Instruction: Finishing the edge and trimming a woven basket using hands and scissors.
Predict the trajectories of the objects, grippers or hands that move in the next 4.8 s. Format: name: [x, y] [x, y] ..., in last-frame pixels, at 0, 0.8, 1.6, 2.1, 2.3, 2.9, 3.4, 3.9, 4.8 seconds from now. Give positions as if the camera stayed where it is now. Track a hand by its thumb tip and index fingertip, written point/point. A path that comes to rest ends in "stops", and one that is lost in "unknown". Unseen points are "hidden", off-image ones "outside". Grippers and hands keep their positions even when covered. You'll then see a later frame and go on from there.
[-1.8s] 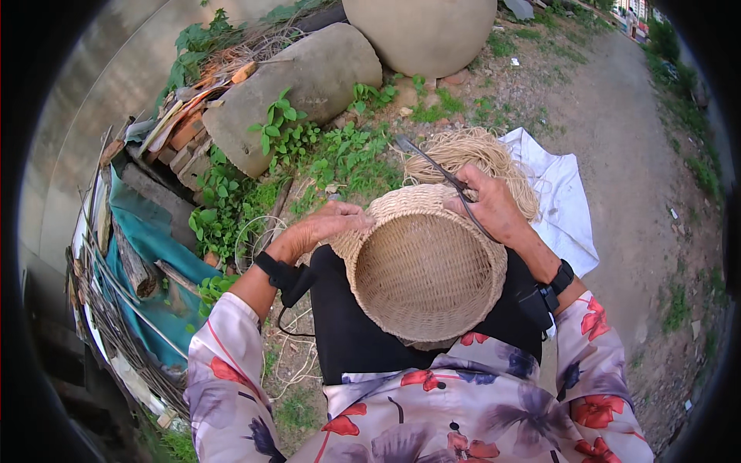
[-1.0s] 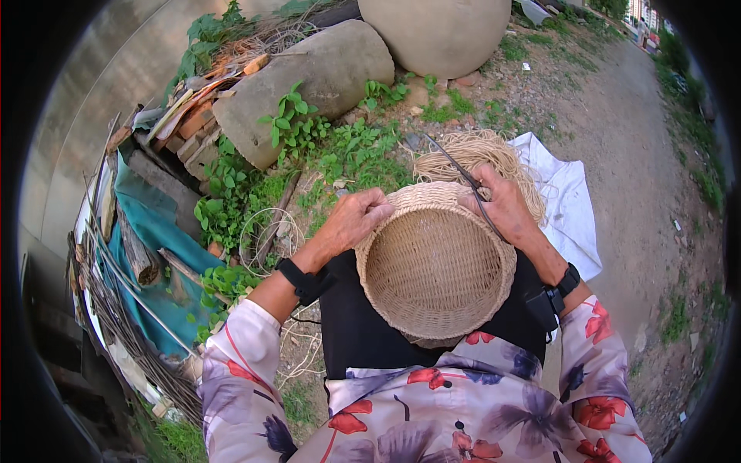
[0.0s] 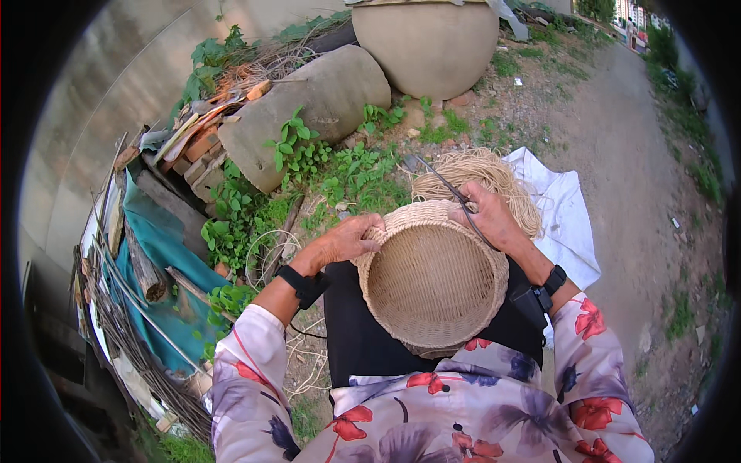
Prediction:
black metal scissors: [461, 198] [453, 195] [491, 225] [493, 209] [501, 212] [509, 216] [507, 217] [506, 216] [510, 219]
left hand: [382, 244]/[380, 234] [376, 237]/[374, 235] [368, 234]/[367, 233] [354, 234]/[362, 232] [327, 236]/[349, 241] [332, 240]/[348, 246] [344, 245]/[344, 246] [368, 272]/[363, 263] [338, 256]/[348, 247]
right hand: [453, 217]/[463, 200] [442, 209]/[452, 192] [470, 255]/[493, 216] [483, 233]/[492, 206] [494, 235]/[501, 206] [505, 239]/[509, 210] stops

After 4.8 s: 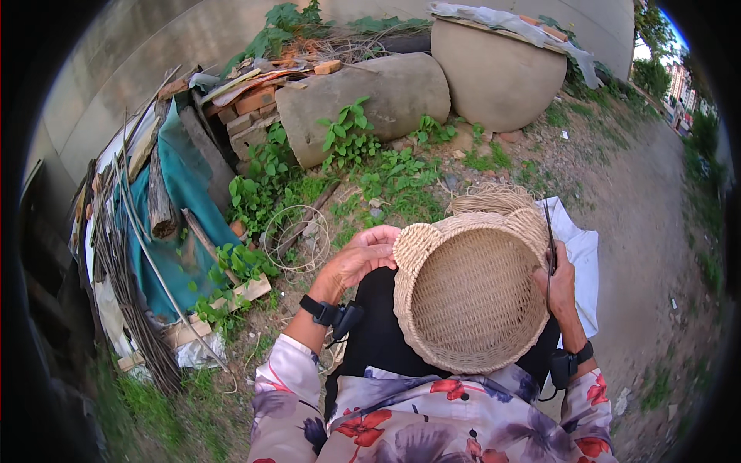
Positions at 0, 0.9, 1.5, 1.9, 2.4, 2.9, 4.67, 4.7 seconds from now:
black metal scissors: [552, 252] [553, 253] [556, 284] [549, 292] [546, 313] [453, 340] stops
left hand: [393, 243]/[403, 238] [401, 226]/[405, 230] [426, 223]/[428, 216] [420, 192]/[428, 182] [435, 223]/[438, 218] [477, 244]/[476, 241] [492, 219]/[488, 215] [492, 219]/[487, 215]
right hand: [538, 271]/[549, 246] [542, 272]/[548, 248] [537, 288]/[553, 274] [532, 298]/[548, 279] [533, 319]/[546, 301] [529, 253]/[526, 246] [500, 213]/[495, 215] [499, 213]/[494, 215]

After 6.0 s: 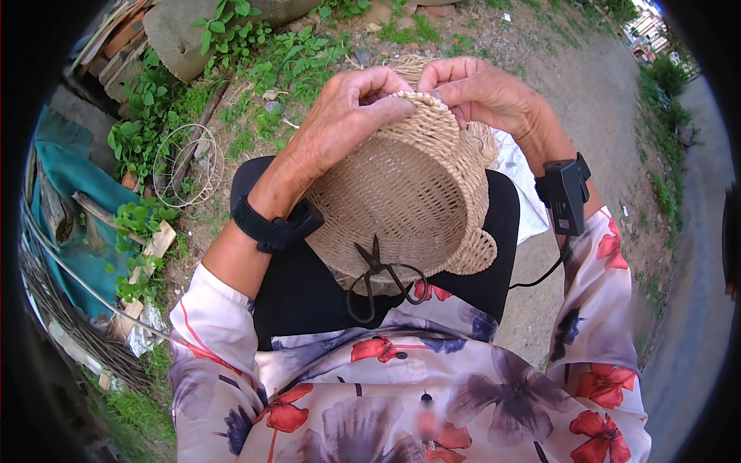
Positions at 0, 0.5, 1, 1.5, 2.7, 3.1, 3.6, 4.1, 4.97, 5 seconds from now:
round woven basket with ears: [397, 194] [401, 187] [405, 186] [401, 187] [395, 200] [398, 202] [400, 201] [407, 212] [401, 204] [401, 204]
left hand: [409, 106]/[395, 110] [407, 107]/[395, 106] [407, 108]/[393, 105] [402, 106]/[393, 102] [395, 116]/[391, 114] [388, 109]/[387, 112] [380, 118]/[378, 110] [364, 122]/[364, 123] [375, 114]/[372, 103] [371, 113]/[368, 97]
right hand: [436, 94]/[422, 97] [420, 97]/[413, 101] [424, 102]/[419, 100] [431, 96]/[427, 85] [421, 97]/[395, 79] [424, 85]/[399, 71] [426, 99]/[407, 77] [395, 108]/[386, 83] [413, 106]/[401, 76] [414, 107]/[401, 76]

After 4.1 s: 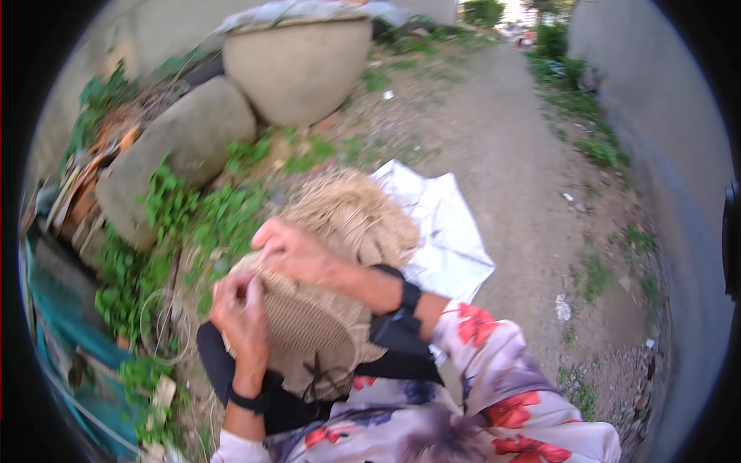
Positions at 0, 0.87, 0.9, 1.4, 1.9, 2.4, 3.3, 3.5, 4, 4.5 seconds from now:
round woven basket with ears: [303, 330] [296, 326] [295, 326] [296, 325] [289, 328] [295, 333] [295, 327] [287, 331] [287, 334] [289, 339]
left hand: [252, 281]/[251, 281] [258, 272]/[252, 266] [255, 272]/[248, 263] [272, 264]/[270, 249] [297, 251]/[299, 241] [297, 245]/[309, 233] [295, 250]/[314, 239] [290, 252]/[308, 234] [276, 245]/[299, 231] [274, 228]/[284, 223]
right hand: [265, 265]/[257, 247] [272, 260]/[262, 239] [273, 260]/[262, 240] [287, 257]/[279, 240] [300, 264]/[300, 254] [291, 283]/[287, 274] [317, 233]/[318, 225] [298, 264]/[291, 256] [294, 278]/[286, 270] [266, 279]/[260, 273]

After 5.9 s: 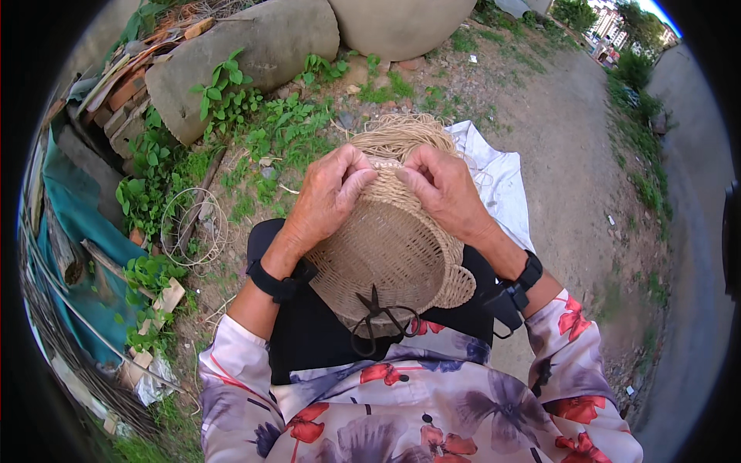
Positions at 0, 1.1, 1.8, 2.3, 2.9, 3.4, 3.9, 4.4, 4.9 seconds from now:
round woven basket with ears: [383, 250] [383, 240] [383, 237] [382, 246] [383, 245] [385, 244] [382, 244] [385, 238] [395, 235]
black metal scissors: [376, 314] [376, 314] [376, 314] [376, 314] [405, 305] [397, 312] [422, 298] [452, 275] [454, 276]
left hand: [370, 176]/[359, 176] [384, 145]/[373, 146] [382, 145]/[383, 142] [354, 157]/[362, 154] [360, 156]/[358, 162] [374, 156]/[365, 159] [369, 158]/[359, 162] [354, 157]/[345, 161] [378, 159]/[374, 161]
right hand: [399, 176]/[407, 179] [408, 149]/[407, 142] [408, 141]/[412, 156] [389, 139]/[386, 143] [412, 313]/[415, 299] [402, 313]/[403, 299] [437, 316]/[426, 294] [455, 295]/[452, 262] [460, 299]/[460, 270]

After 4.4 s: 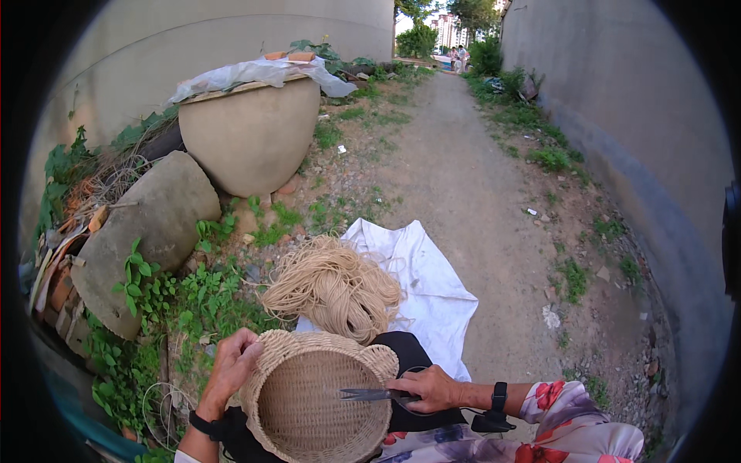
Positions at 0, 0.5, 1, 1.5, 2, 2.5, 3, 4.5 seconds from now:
black metal scissors: [390, 395] [395, 391] [389, 394] [373, 387] [341, 373] [339, 375] [331, 374] [331, 374]
left hand: [259, 346]/[255, 352] [279, 337]/[277, 339] [259, 341]/[262, 346] [263, 345]/[265, 344] [276, 358]/[271, 344] [272, 343]/[271, 342] [265, 346]/[269, 341] unknown
right hand: [405, 404]/[386, 384] [413, 402]/[398, 383] [407, 404]/[392, 386] [386, 404]/[373, 383] [344, 394]/[339, 374] [342, 393]/[337, 375] [331, 395]/[329, 374] [329, 392]/[330, 373]

